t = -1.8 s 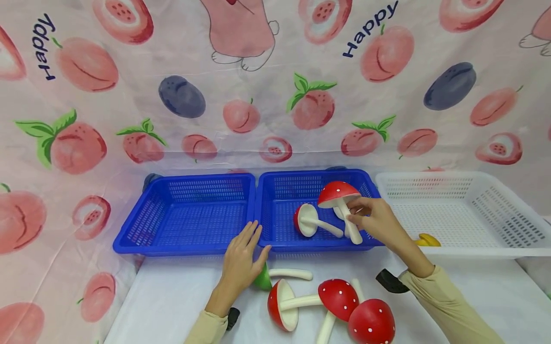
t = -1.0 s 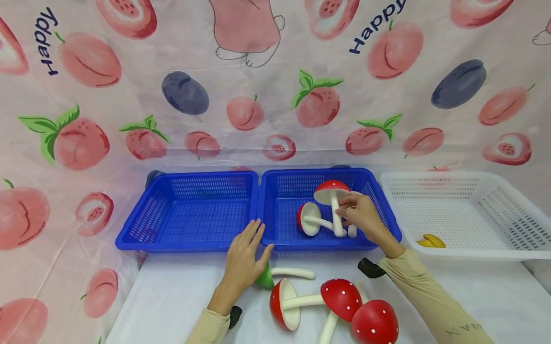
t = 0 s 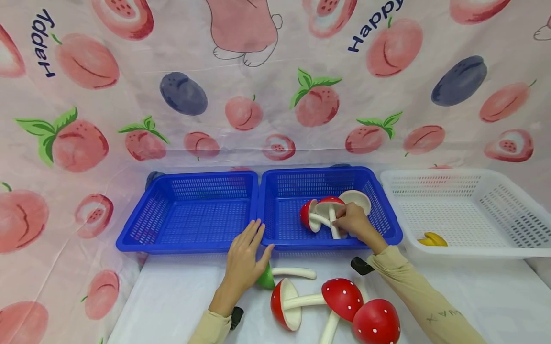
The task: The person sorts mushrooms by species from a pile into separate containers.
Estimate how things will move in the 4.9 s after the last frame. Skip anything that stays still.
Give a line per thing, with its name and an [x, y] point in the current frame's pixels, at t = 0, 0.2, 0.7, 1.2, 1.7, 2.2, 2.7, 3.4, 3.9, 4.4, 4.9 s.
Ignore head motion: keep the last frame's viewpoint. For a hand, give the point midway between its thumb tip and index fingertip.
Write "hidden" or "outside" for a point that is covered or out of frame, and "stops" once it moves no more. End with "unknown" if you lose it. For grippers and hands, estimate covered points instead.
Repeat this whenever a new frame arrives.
red-capped toy mushroom with white stem: [375, 319] [375, 319] [375, 319] [375, 319] [375, 319] [375, 319] [375, 319] [375, 319] [386, 316] [398, 292] [393, 279]
right hand: [336, 221] [339, 222] [340, 216] [342, 222] [349, 236] [361, 256] [368, 273] [374, 311] [389, 310] [400, 284] [394, 269]

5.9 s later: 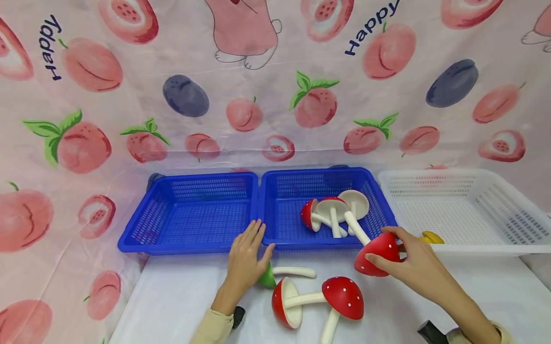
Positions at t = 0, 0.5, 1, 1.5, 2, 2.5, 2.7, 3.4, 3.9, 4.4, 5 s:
red-capped toy mushroom with white stem: [374, 248] [348, 227] [328, 215] [309, 212] [294, 219] [291, 226] stops
left hand: [271, 235] [271, 235] [270, 235] [270, 235] [271, 234] [270, 235] [270, 235] [267, 244] [268, 268] [284, 300] [296, 309]
right hand: [376, 243] [352, 220] [331, 209] [312, 207] [299, 211] [299, 226] [303, 229] [336, 226] [370, 224] [396, 227] [392, 227]

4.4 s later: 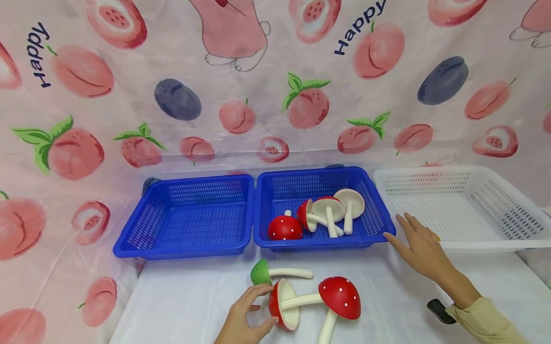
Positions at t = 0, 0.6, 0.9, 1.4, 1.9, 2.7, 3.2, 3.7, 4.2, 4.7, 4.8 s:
red-capped toy mushroom with white stem: [288, 304] [292, 310] [293, 308] [284, 305] [271, 286] [271, 255] [274, 234] [276, 216] [277, 207] [278, 198] [278, 197]
left hand: [279, 301] [292, 310] [295, 307] [287, 299] [273, 284] [271, 253] [272, 234] [276, 215] [277, 205] [279, 195] [279, 194]

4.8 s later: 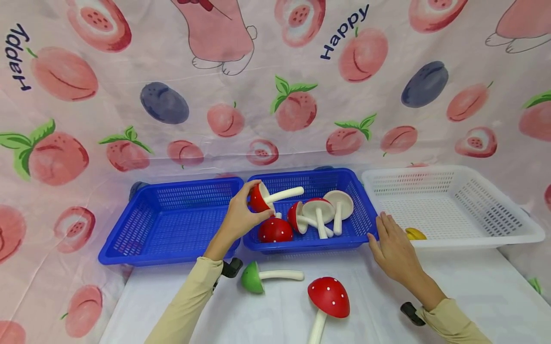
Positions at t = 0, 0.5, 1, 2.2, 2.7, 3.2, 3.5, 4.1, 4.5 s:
left hand: [269, 196] [269, 195] [271, 193] [271, 200] [281, 199] [301, 222] [305, 242] [307, 283] [311, 305]

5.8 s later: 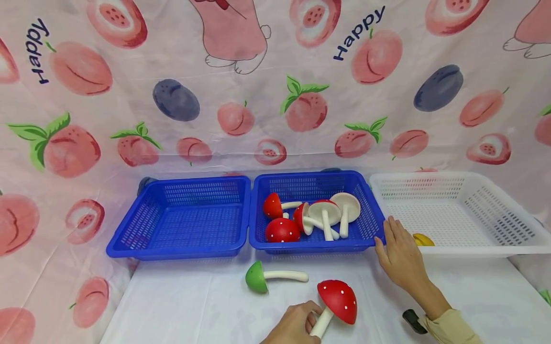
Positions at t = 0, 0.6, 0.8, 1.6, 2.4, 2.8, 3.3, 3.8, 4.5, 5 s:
red-capped toy mushroom with white stem: [334, 307] [338, 310] [339, 308] [331, 275] [322, 232] [317, 217] [307, 199] [307, 191] [306, 188] [304, 194]
left hand: [323, 329] [319, 328] [321, 327] [314, 293] [304, 251] [300, 234] [293, 217] [294, 209] [298, 202] [298, 202]

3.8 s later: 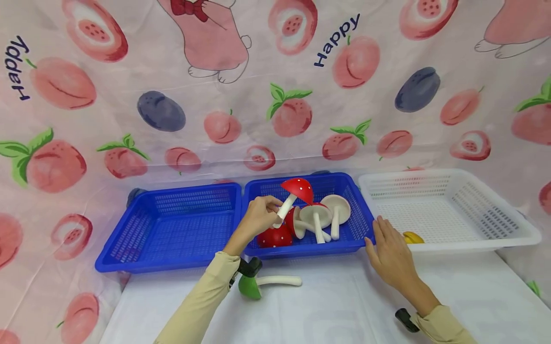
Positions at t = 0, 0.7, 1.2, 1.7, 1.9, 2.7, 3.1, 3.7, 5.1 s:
left hand: [284, 213] [287, 206] [288, 206] [286, 209] [285, 210] [291, 208] [294, 214] [278, 225] [250, 266]

